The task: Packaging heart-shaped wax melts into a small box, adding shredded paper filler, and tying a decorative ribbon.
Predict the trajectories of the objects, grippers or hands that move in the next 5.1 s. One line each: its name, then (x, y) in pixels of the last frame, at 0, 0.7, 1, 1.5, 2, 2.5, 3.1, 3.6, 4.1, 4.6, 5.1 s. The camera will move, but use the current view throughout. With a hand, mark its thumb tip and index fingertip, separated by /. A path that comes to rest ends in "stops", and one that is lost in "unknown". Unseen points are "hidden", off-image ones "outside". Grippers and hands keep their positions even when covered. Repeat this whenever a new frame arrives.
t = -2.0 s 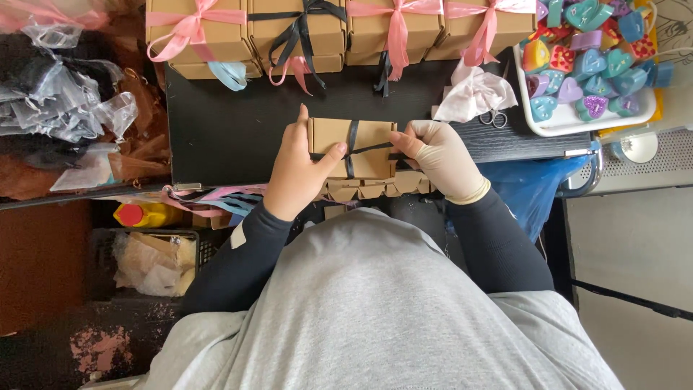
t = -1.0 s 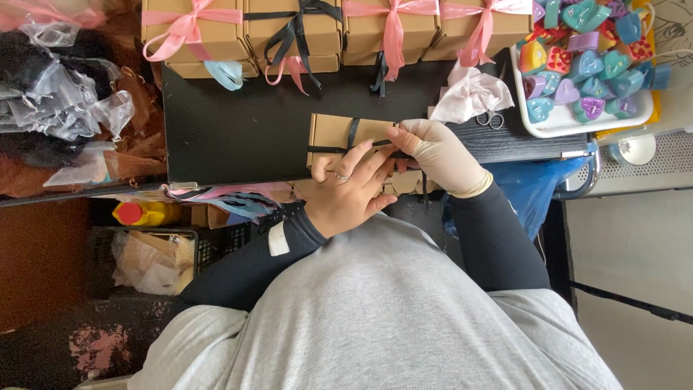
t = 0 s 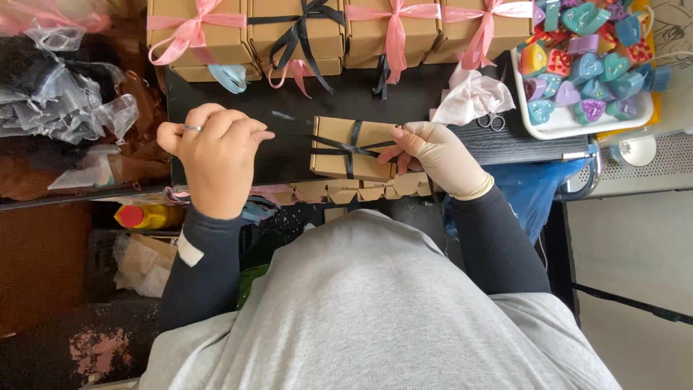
black ribbon: (352, 149) (353, 150) (354, 151) (354, 151) (359, 147) (363, 142) (365, 135) (365, 134) (364, 137) (362, 142) (365, 144)
left hand: (269, 130)/(258, 131) (290, 98)/(280, 99) (351, 158)/(336, 159) (359, 159)/(347, 150) (359, 151)/(348, 147) (360, 150)/(349, 148) (363, 141)/(354, 143) (363, 135)/(353, 142) (361, 134)/(351, 136) (377, 170)/(351, 146) (346, 162)/(326, 118)
right hand: (398, 130)/(389, 153) (399, 130)/(390, 153) (399, 133)/(389, 153) (399, 136)/(388, 156) (383, 124)/(388, 143) (386, 153)/(397, 145) (364, 163)/(374, 153) (370, 155)/(374, 146) (395, 181)/(391, 179) (405, 152)/(406, 123) (379, 191)/(393, 162)

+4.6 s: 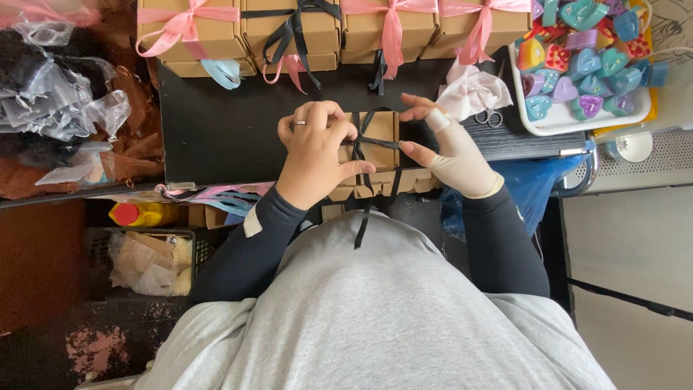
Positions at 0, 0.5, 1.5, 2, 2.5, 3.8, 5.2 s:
left hand: (375, 169)/(348, 144) (343, 160)/(322, 116) (332, 154)/(317, 164) (325, 149)/(312, 161) (322, 155)/(327, 166) (344, 171)/(324, 172) (320, 161)/(315, 160)
right hand: (402, 150)/(403, 121) (376, 189)/(390, 161) (391, 149)/(395, 143) (385, 156)/(383, 151) (390, 162)/(363, 145) stops

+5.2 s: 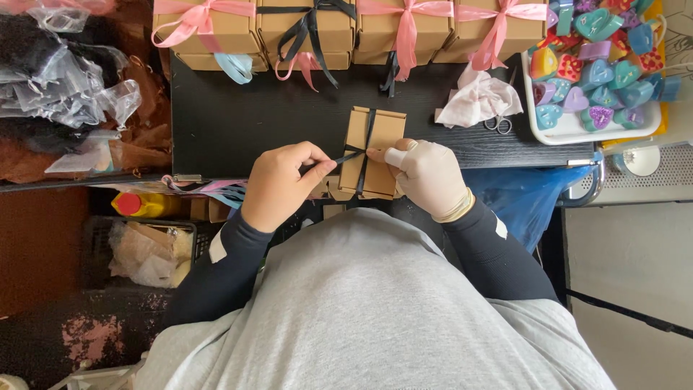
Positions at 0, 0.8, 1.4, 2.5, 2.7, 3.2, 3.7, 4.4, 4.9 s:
small closed cardboard box: (370, 153) (367, 156) (367, 155) (368, 150) (368, 159) (370, 168) (365, 169) (371, 158) (366, 158)
black ribbon: (365, 152) (364, 155) (363, 155) (372, 155) (365, 160) (365, 169) (369, 168) (371, 160) (366, 164)
left hand: (331, 161)/(325, 160) (360, 158)/(369, 148) (355, 154)/(339, 145) (359, 159)/(378, 138) (360, 158)/(372, 151) (365, 165)/(371, 165) (368, 168)/(354, 140) (324, 163)/(295, 145) (338, 168)/(326, 146)
right hand: (396, 164)/(372, 152) (399, 171)/(380, 159) (384, 149)/(396, 137) (359, 200)/(378, 197) (378, 192)/(398, 193) (376, 163)/(397, 163) (367, 185)/(367, 151) (402, 152)/(412, 154) (357, 207)/(392, 127)

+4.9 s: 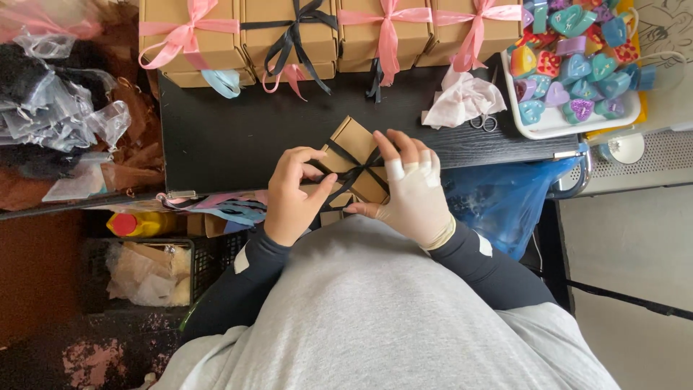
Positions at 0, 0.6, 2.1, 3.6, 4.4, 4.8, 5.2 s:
small closed cardboard box: (357, 165) (383, 152) outside hidden hidden hidden hidden
black ribbon: (358, 170) (396, 157) outside hidden hidden hidden hidden
empty cardboard box with flap lid: hidden hidden hidden (450, 243) (418, 186) (373, 138) (381, 144)
blue plastic bag: (498, 203) (498, 203) (498, 203) (498, 203) (498, 203) (498, 203) (514, 204)
left hand: (331, 176)/(318, 155) (315, 153)/(311, 142) (336, 163)/(333, 156) (354, 168)/(351, 169) (371, 215)/(381, 172) (335, 152)/(341, 117) (331, 143)/(329, 132)
right hand: (352, 212)/(381, 133) (391, 190)/(390, 115) (486, 130)/(487, 118) (489, 279)/(473, 221) (391, 233)/(379, 207) (455, 194)/(456, 184) (503, 196)/(534, 197)

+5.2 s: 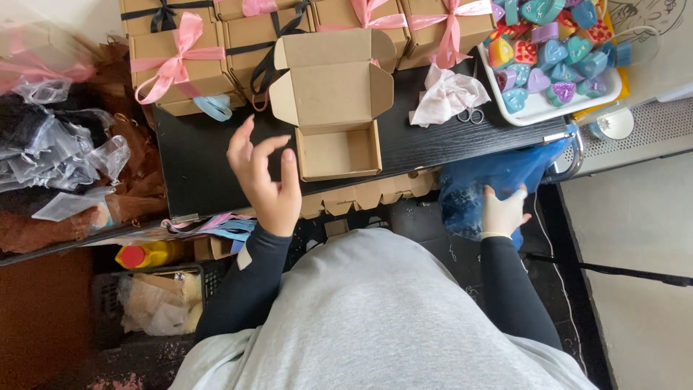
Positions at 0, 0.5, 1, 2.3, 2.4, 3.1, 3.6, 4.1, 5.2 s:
blue plastic bag: (487, 193) (468, 208) (467, 199) (471, 196) (470, 197) (464, 196) (467, 196) (463, 198) (465, 192)
handful of dark shredded paper: hidden hidden hidden (423, 214) (422, 217) (414, 214) (423, 210) (451, 204) (442, 219)
left hand: (295, 151)/(291, 140) (397, 238)/(400, 235) (402, 225)/(398, 200) (401, 227)/(402, 197) (403, 228)/(405, 199) (398, 228)/(406, 203) (405, 226)/(408, 196) (401, 220)/(399, 215) (409, 219)/(407, 223)
right hand: (484, 188)/(515, 186) (432, 196)/(423, 199) (427, 207)/(435, 202) (449, 196)/(433, 206) (440, 197)/(432, 210) (404, 214)/(416, 201) (413, 212)/(415, 209) (470, 191)/(467, 195) (422, 229)/(439, 216)

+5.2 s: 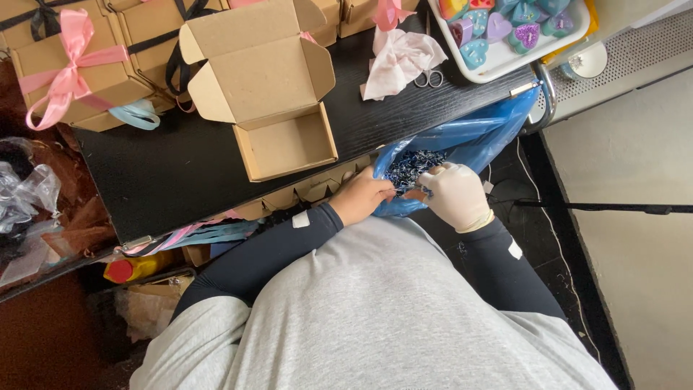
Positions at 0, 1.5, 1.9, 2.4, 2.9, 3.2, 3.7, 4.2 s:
blue plastic bag: (444, 157) (461, 151) stops
handful of dark shredded paper: (424, 188) (416, 202) (353, 199) (323, 186) (308, 186) (297, 185) (298, 164) (298, 167)
left hand: (391, 193)/(390, 197) (389, 190)/(411, 191) (322, 131)/(379, 137) (308, 149)/(338, 137) (297, 164)/(320, 158) (233, 144)/(288, 99) (248, 143)/(295, 105) (308, 144)/(324, 128)
right hand: (405, 202)/(421, 186) (407, 209)/(393, 201) (347, 201)/(326, 162) (310, 172)/(298, 147) (313, 158)/(294, 132) (310, 184)/(283, 150) (287, 159)/(272, 130) (308, 203)/(284, 125)

